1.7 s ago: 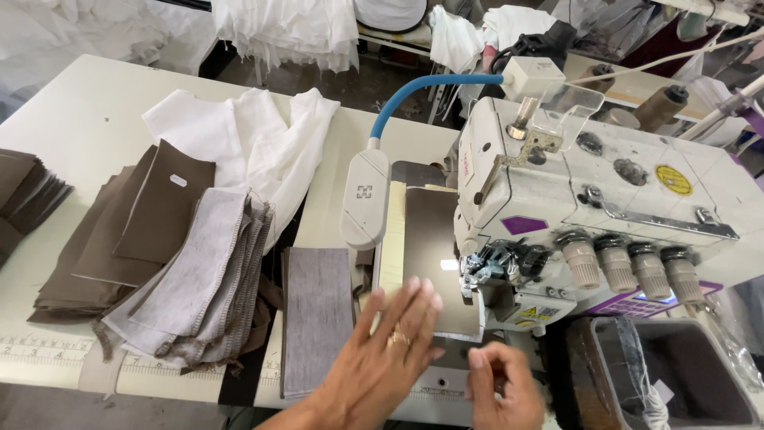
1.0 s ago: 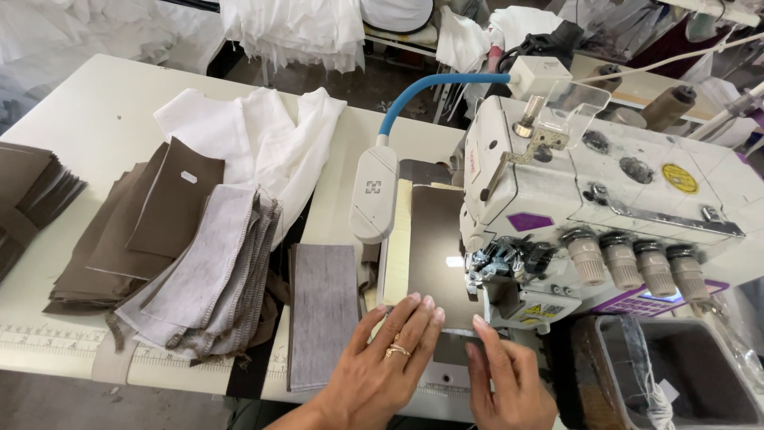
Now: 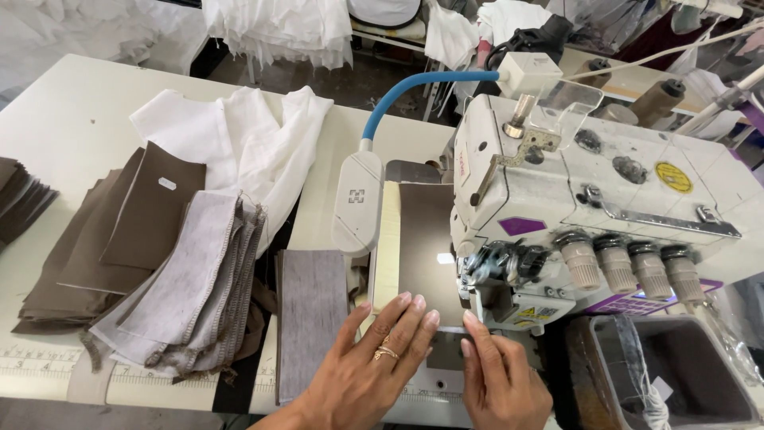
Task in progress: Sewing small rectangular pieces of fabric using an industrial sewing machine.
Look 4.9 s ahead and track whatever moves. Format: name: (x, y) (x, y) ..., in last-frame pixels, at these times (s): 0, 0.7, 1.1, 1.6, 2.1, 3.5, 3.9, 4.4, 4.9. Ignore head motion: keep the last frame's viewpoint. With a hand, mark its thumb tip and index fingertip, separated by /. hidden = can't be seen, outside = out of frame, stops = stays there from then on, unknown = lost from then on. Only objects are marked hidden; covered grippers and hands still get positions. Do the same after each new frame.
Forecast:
brown fabric rectangle with grey backing: (427, 254) (429, 235) (429, 221) (427, 214) (429, 197) (171, 315) (180, 289) (171, 291) (171, 291)
brown fabric rectangle with grey backing: (313, 322) (313, 322) (313, 322) (313, 322) (313, 322) (313, 322) (313, 322) (249, 353) outside
left hand: (420, 351)/(434, 315) (436, 329)/(433, 289) (446, 325)/(430, 270) (448, 304)/(441, 263) (444, 272)/(443, 235) (119, 233)/(147, 224) (241, 277)/(243, 267) (284, 388)/(285, 384) (315, 421)/(337, 404)
right hand: (466, 340)/(471, 315) (460, 360)/(478, 339) (441, 372)/(451, 356) (438, 370)/(444, 354) (437, 369)/(438, 356) (377, 408)/(370, 381) (323, 400)/(322, 379) (323, 400)/(324, 373) (368, 419)/(360, 390)

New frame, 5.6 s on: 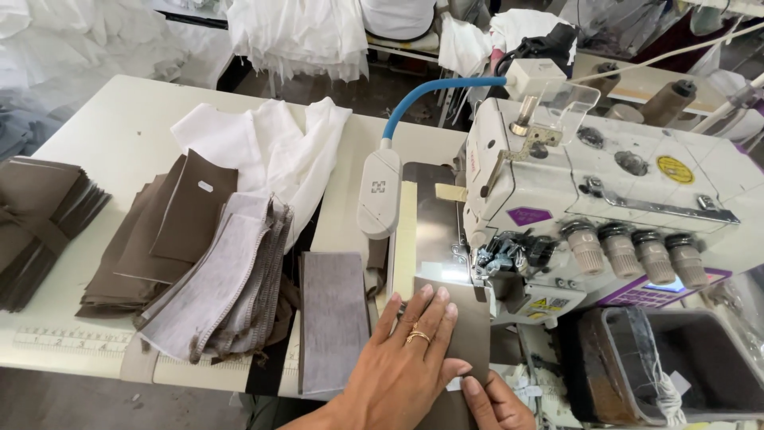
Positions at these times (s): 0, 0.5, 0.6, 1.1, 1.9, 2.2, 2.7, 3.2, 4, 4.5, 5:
brown fabric rectangle with grey backing: (460, 346) (461, 350) (461, 349) (464, 349) (461, 339) (456, 335) (454, 329) (453, 315) (451, 292) (448, 292) (447, 273)
left hand: (470, 361)/(453, 307) (470, 355)/(452, 302) (470, 354)/(453, 302) (467, 348)/(457, 299) (462, 331)/(455, 284) (457, 326)/(453, 280) (459, 359)/(448, 309) (456, 331)/(447, 286) (457, 363)/(457, 319) (446, 355)/(445, 310) (440, 326)/(442, 290)
right hand: (466, 381)/(455, 376) (469, 369)/(455, 361) (468, 370)/(455, 363) (470, 368)/(456, 363) (470, 354)/(469, 381) (467, 352)/(468, 382) (470, 389)/(461, 384) (473, 357)/(461, 360) (475, 354)/(471, 379) (471, 358)/(465, 387) (476, 339)/(471, 370)

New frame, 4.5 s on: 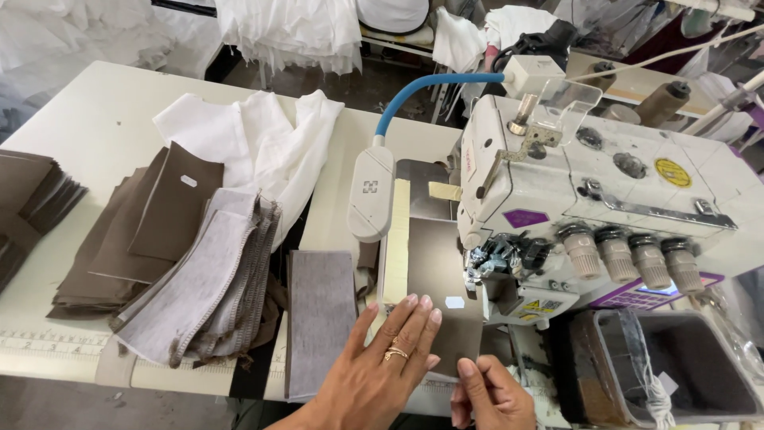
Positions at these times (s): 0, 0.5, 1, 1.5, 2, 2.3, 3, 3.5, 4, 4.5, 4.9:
brown fabric rectangle with grey backing: (442, 294) (441, 275) (437, 255) (435, 258) (431, 245) (432, 230) (436, 218) (436, 206) (435, 190) (434, 174) (318, 274)
left hand: (440, 358)/(439, 314) (434, 329)/(437, 293) (412, 333)/(439, 290) (422, 358)/(442, 315) (437, 343)/(440, 303) (447, 327)/(440, 284) (451, 313)/(441, 269) (451, 289)/(439, 253) (407, 247)/(444, 244) (406, 185)/(424, 183) (302, 237)/(311, 229)
right hand: (464, 360)/(457, 389) (469, 341)/(463, 373) (470, 324)/(462, 348) (465, 343)/(475, 320) (467, 335)/(474, 306) (466, 326)/(476, 297) (443, 363)/(445, 348) (444, 364)/(443, 351) stops

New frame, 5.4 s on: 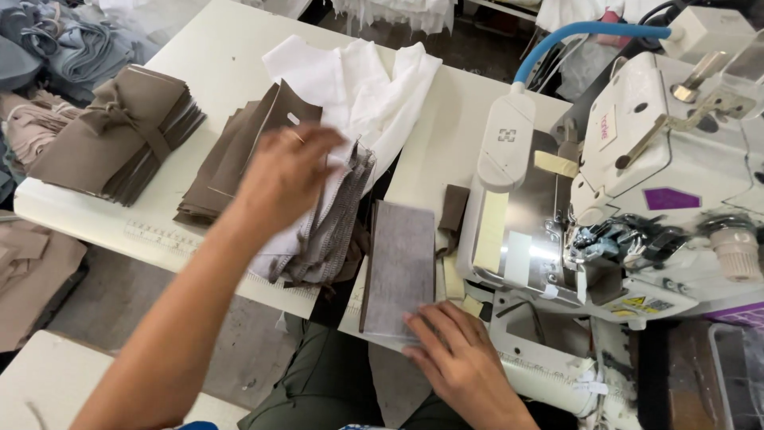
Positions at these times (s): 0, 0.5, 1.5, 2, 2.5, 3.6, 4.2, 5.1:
brown fabric rectangle with grey backing: (292, 221) (288, 198) stops
brown fabric rectangle with grey backing: (401, 269) (402, 265) (507, 380) (539, 330) (537, 337) (535, 328) (534, 329) (540, 319)
left hand: (345, 168)/(349, 150) (375, 324)/(372, 315) (464, 381)/(481, 352) (553, 358)/(546, 301) (561, 357)/(541, 291) (551, 336)/(542, 277) (546, 339)/(541, 282) (551, 322)/(544, 269)
right hand: (410, 351)/(413, 320) (411, 339)/(413, 318) (464, 369)/(451, 361) (528, 374)/(513, 357) (530, 372)/(511, 351) (526, 362)/(516, 343) (525, 365)/(513, 349) (533, 350)/(529, 378)

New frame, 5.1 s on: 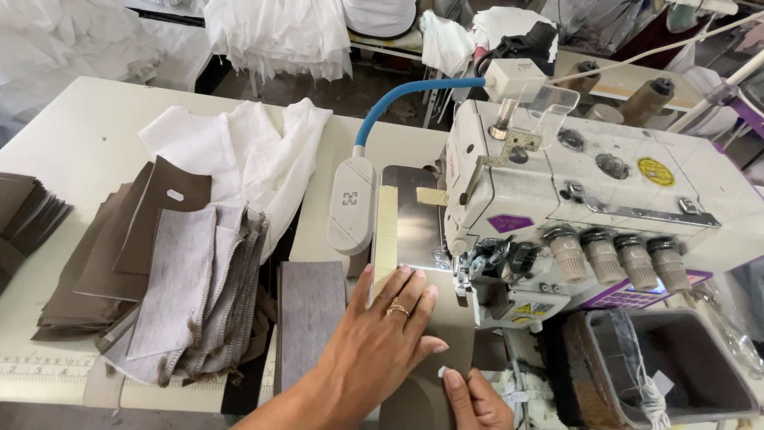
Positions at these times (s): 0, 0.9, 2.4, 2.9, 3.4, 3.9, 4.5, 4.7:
brown fabric rectangle with grey backing: (444, 340) (437, 334) (426, 283) (429, 285) (428, 269) (422, 257) stops
left hand: (445, 343)/(431, 294) (439, 373)/(430, 327) (426, 355)/(432, 308) (434, 360)/(434, 322) (435, 342)/(432, 307) (433, 330)/(429, 292) (425, 359)/(430, 320) (428, 356)/(431, 317)
right hand: (448, 371)/(450, 400) (454, 395)/(444, 398) (452, 351)/(438, 376) (456, 358)/(446, 393) (458, 340)/(447, 379) (460, 337)/(454, 353) (459, 349)/(465, 320) (461, 345)/(466, 317)

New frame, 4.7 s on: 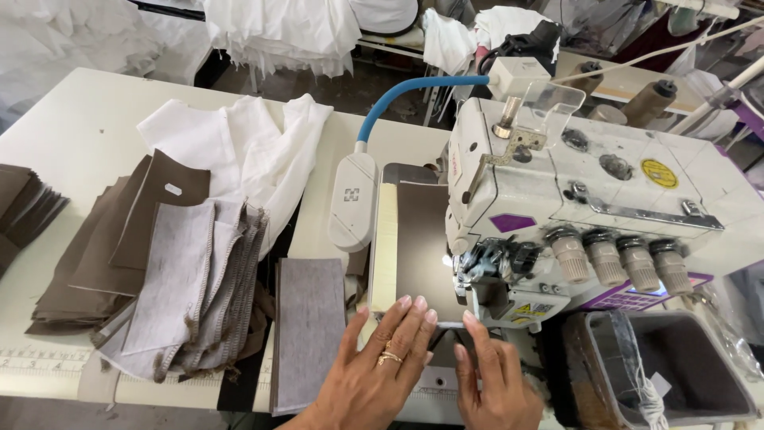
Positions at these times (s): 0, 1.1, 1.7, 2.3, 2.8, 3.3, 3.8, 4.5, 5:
brown fabric rectangle with grey backing: (425, 252) (425, 221) (421, 195) (422, 176) (300, 258) outside outside outside (144, 330)
left hand: (429, 355)/(434, 316) (449, 320)/(433, 275) (429, 260)/(439, 238) (414, 195)/(427, 177) (295, 209)/(304, 190) (379, 415)/(385, 406) (457, 378)/(464, 381) (406, 424)/(430, 427) (125, 259)/(120, 289)
right hand: (462, 344)/(469, 316) (447, 370)/(463, 347) (437, 366)/(443, 348) (440, 365)/(443, 350) (443, 363)/(443, 351) (413, 380)/(408, 354) (509, 351)/(497, 331) (491, 372)/(483, 349) (408, 386)/(398, 368)

